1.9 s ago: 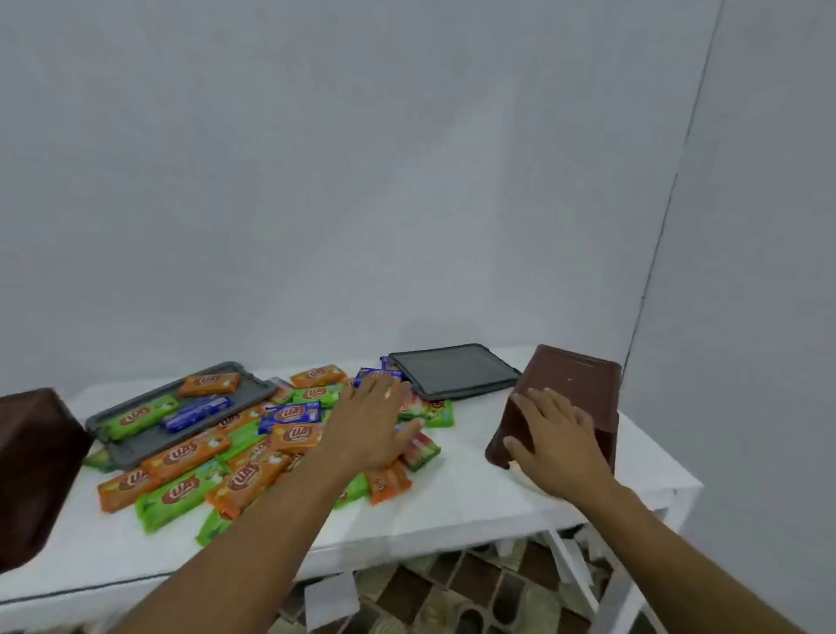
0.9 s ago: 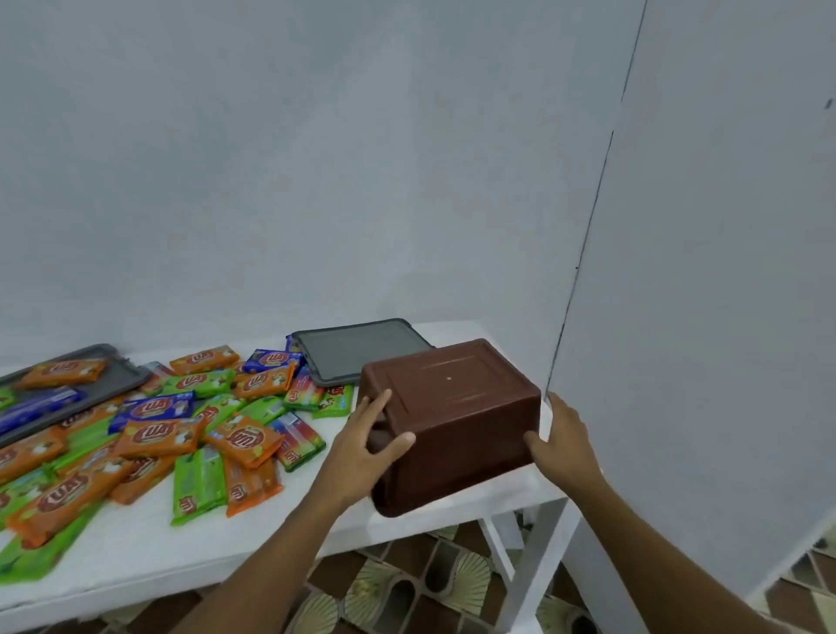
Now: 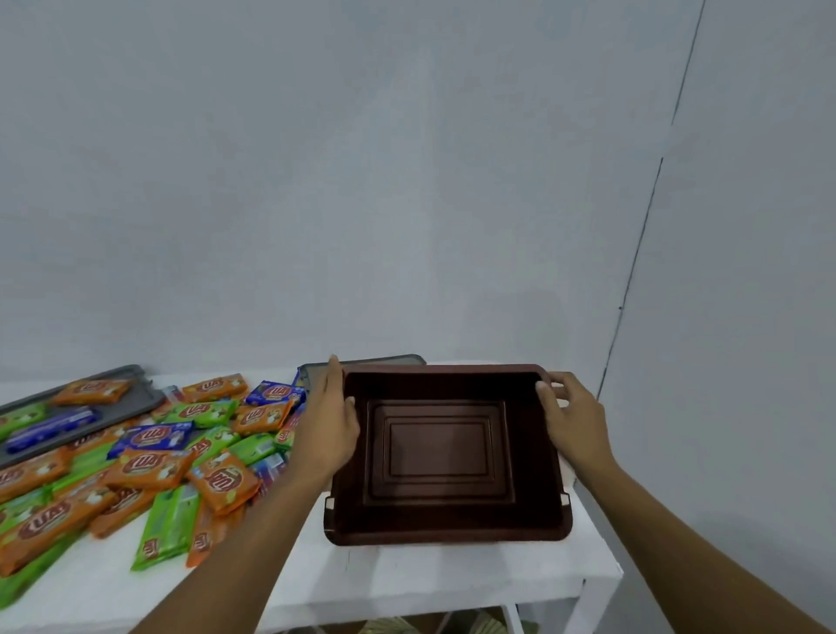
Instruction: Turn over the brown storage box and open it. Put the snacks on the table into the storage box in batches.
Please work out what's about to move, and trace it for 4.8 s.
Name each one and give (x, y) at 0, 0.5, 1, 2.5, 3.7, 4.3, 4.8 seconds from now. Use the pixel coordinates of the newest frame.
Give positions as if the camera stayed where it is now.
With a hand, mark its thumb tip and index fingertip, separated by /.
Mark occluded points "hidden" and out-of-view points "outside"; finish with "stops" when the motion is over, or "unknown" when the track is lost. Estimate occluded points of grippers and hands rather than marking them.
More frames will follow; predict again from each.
orange snack pack: (148, 468) (148, 468) (148, 468) (169, 471) (408, 443) (406, 472) (405, 468)
orange snack pack: (223, 481) (223, 481) (223, 481) (225, 500) (471, 461) (461, 461) (462, 460)
left hand: (353, 395)/(333, 353) (382, 438)/(352, 406) (355, 439)/(341, 403) (151, 499)/(175, 439) (404, 465)/(410, 422) (395, 483)/(426, 460) (391, 478)/(400, 464)
right hand: (540, 381)/(540, 376) (528, 432)/(515, 403) (467, 442)/(467, 409) (238, 507)/(214, 461) (477, 479)/(467, 435) (465, 469)/(456, 440) (474, 462)/(462, 450)

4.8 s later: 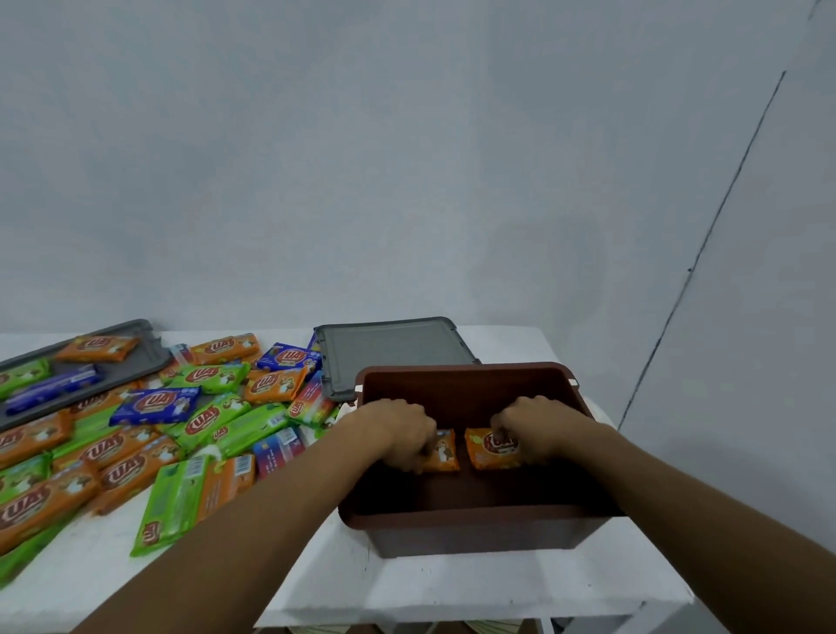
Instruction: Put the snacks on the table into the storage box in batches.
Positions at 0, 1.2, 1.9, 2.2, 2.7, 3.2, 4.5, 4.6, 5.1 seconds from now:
orange snack pack: (432, 451) (429, 451) (429, 451) (429, 451) (429, 451) (429, 451) (420, 451) (413, 454) (413, 454)
green snack pack: (171, 503) (144, 462) (168, 387) (271, 359) (417, 460) (427, 498) (406, 507) stops
multicolored snack pack: (280, 452) (252, 466) (269, 391) (390, 361) (516, 467) (509, 496) (506, 504) stops
left hand: (416, 466)/(427, 448) (134, 433)/(160, 406) (177, 383)/(169, 365) (271, 348)/(267, 332) (425, 439)/(447, 428) (426, 491)/(433, 490) (412, 455)/(409, 419) (402, 436)/(392, 415) (194, 470)/(216, 427)
right hand: (514, 451)/(499, 435) (250, 510)/(263, 445) (294, 386)/(278, 380) (384, 359)/(386, 351) (518, 458)/(513, 438) (531, 487)/(530, 495) (491, 451)/(492, 434) (476, 436)/(475, 422) (296, 408)/(295, 410)

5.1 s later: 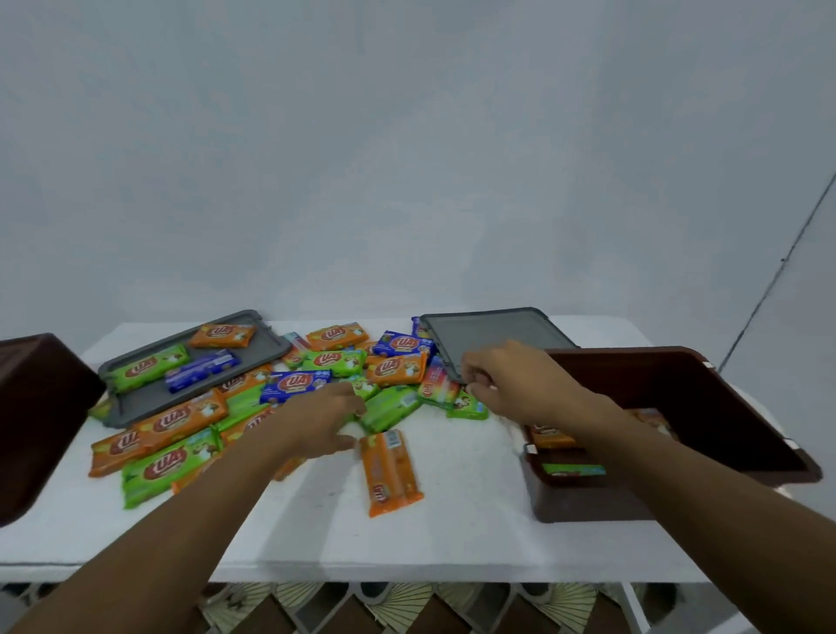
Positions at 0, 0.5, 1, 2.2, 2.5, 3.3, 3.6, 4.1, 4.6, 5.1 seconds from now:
orange snack pack: (290, 464) (307, 441) (319, 428) (564, 431) (563, 431) (539, 442) (535, 441) stops
orange snack pack: (389, 472) (374, 470) (412, 414) (639, 430) (636, 428) (627, 441) (621, 440) (625, 432) stops
blue snack pack: (295, 384) (295, 384) (295, 384) (295, 384) (295, 384) (295, 384) (295, 384) (295, 384) (310, 386) (315, 366)
left hand: (360, 442)/(368, 404) (312, 458)/(316, 426) (330, 453)/(328, 394) (568, 434)/(576, 404) (574, 448)/(582, 400) (540, 457)/(549, 406) (531, 448)/(533, 416) (415, 395)/(419, 385) (303, 409)/(316, 360) (322, 387)/(319, 336)
right hand: (473, 383)/(474, 385) (363, 500)/(378, 433) (396, 401)/(400, 396) (658, 443)/(636, 412) (645, 443)/(617, 402) (628, 458)/(614, 411) (626, 454)/(614, 408) (526, 353)/(524, 358) (403, 376)/(396, 354) (385, 379)/(395, 355)

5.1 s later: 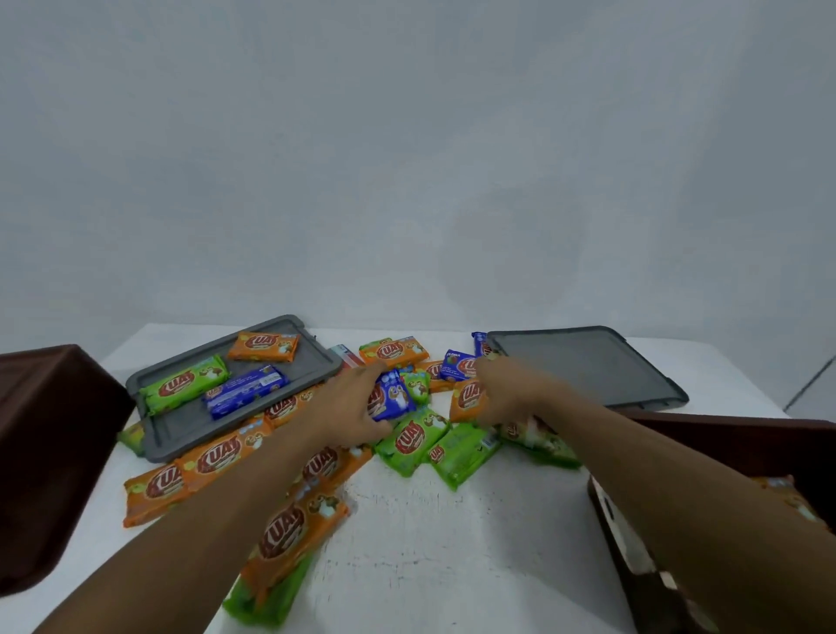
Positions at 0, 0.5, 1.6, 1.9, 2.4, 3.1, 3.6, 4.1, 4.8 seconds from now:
orange snack pack: (786, 497) (786, 497) (786, 497) (790, 523) stops
blue snack pack: (385, 396) (529, 402) (718, 587) (708, 588) stops
orange snack pack: (472, 399) (676, 404) (776, 577) (789, 577) stops
green snack pack: (410, 439) (410, 439) (410, 439) (410, 439) (410, 439) (410, 439) (410, 439) (419, 438) (596, 382)
green snack pack: (462, 452) (462, 452) (462, 452) (462, 452) (462, 452) (462, 452) (446, 432) (491, 399) (708, 402)
left hand: (397, 425)/(388, 360) (546, 376)/(526, 368) (686, 563)/(704, 556) (699, 525)/(702, 498) (675, 521)/(660, 478) (474, 478)/(462, 432) (427, 413)/(430, 432) (436, 458)/(419, 413) (618, 421)/(601, 354)
right hand: (471, 417)/(478, 387) (673, 377)/(698, 405) (834, 578)/(794, 572) (795, 536)/(738, 485) (774, 522)/(741, 482) (608, 405)/(594, 405) (468, 423)/(456, 404) (509, 391)/(507, 384) (753, 406)/(723, 393)

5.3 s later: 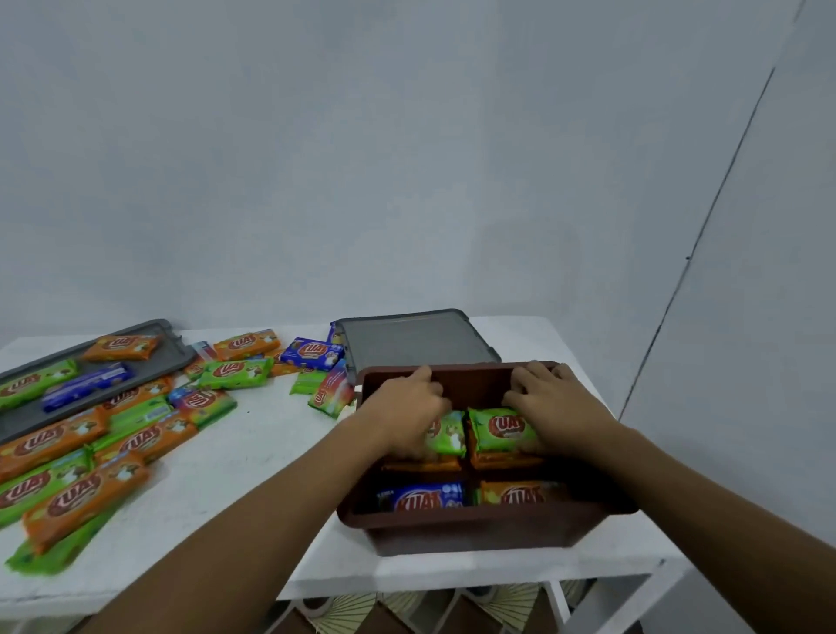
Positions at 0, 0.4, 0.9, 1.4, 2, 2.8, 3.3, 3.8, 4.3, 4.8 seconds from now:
green snack pack: (436, 434) (432, 434) (433, 434) (413, 436) (413, 436) (413, 436) (413, 436) (413, 436) (413, 436) (420, 441)
orange snack pack: (85, 499) (85, 499) (85, 499) (85, 499) (66, 496) (36, 478) (194, 414) (415, 452) (408, 500) (404, 502)
green snack pack: (55, 546) (55, 546) (55, 546) (55, 546) (55, 546) (135, 506) (311, 401) (514, 478) (508, 499) (516, 501)
left hand: (441, 451)/(447, 405) (427, 452)/(443, 405) (427, 456)/(440, 405) (364, 406)/(372, 392) (84, 517)/(96, 453) (61, 500)/(71, 432) (217, 399)/(227, 380) (439, 431)/(429, 434) (418, 490)/(407, 488) (416, 450)/(419, 435)
right hand: (512, 441)/(503, 396) (515, 443)/(507, 404) (515, 448)/(507, 402) (459, 394)/(449, 385) (186, 461)/(183, 454) (145, 533)/(149, 472) (305, 385)/(321, 400) (517, 470)/(495, 456) (514, 492)/(490, 480) (501, 439)/(484, 434)

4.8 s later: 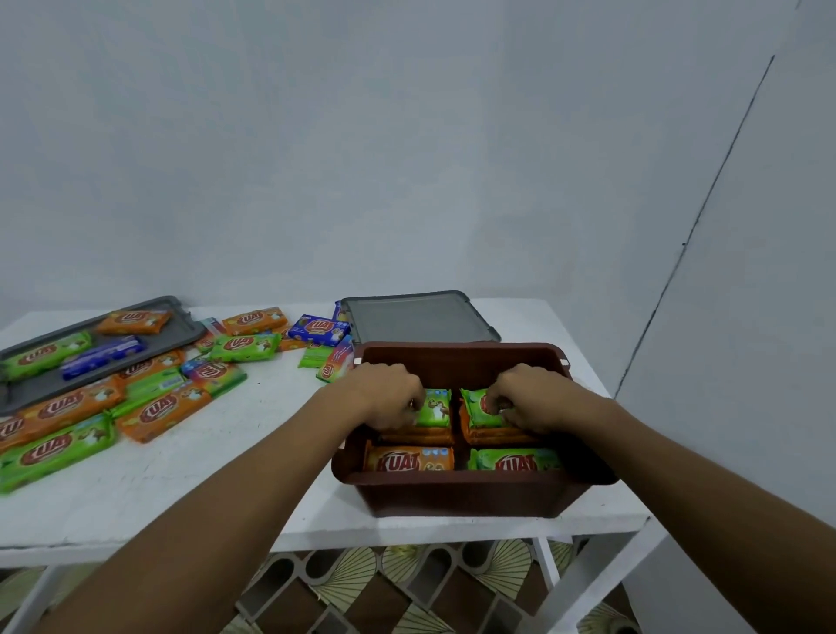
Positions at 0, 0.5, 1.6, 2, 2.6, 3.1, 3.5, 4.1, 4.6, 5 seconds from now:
orange snack pack: (162, 410) (162, 410) (171, 405) (182, 375) (338, 320) (429, 403) (429, 399) (429, 399) (414, 398) (414, 398)
green snack pack: (244, 346) (244, 346) (240, 357) (253, 343) (436, 343) (496, 400) (495, 397) (496, 397) (494, 408) hidden
left hand: (420, 416)/(423, 403) (290, 377)/(296, 366) (174, 427)/(190, 381) (194, 391)/(193, 344) (347, 348)/(345, 300) (434, 427)/(447, 378) (429, 422)/(445, 371) (430, 419)/(437, 375) (355, 371)/(356, 356) (220, 395)/(237, 371)
right hand: (500, 406)/(484, 402) (398, 329)/(383, 338) (232, 379)/(250, 348) (249, 368)/(258, 324) (431, 376)/(436, 324) (506, 418)/(493, 371) (504, 423)/(500, 379) (505, 419)/(502, 380) (427, 386)/(433, 369) (325, 337)/(326, 332)

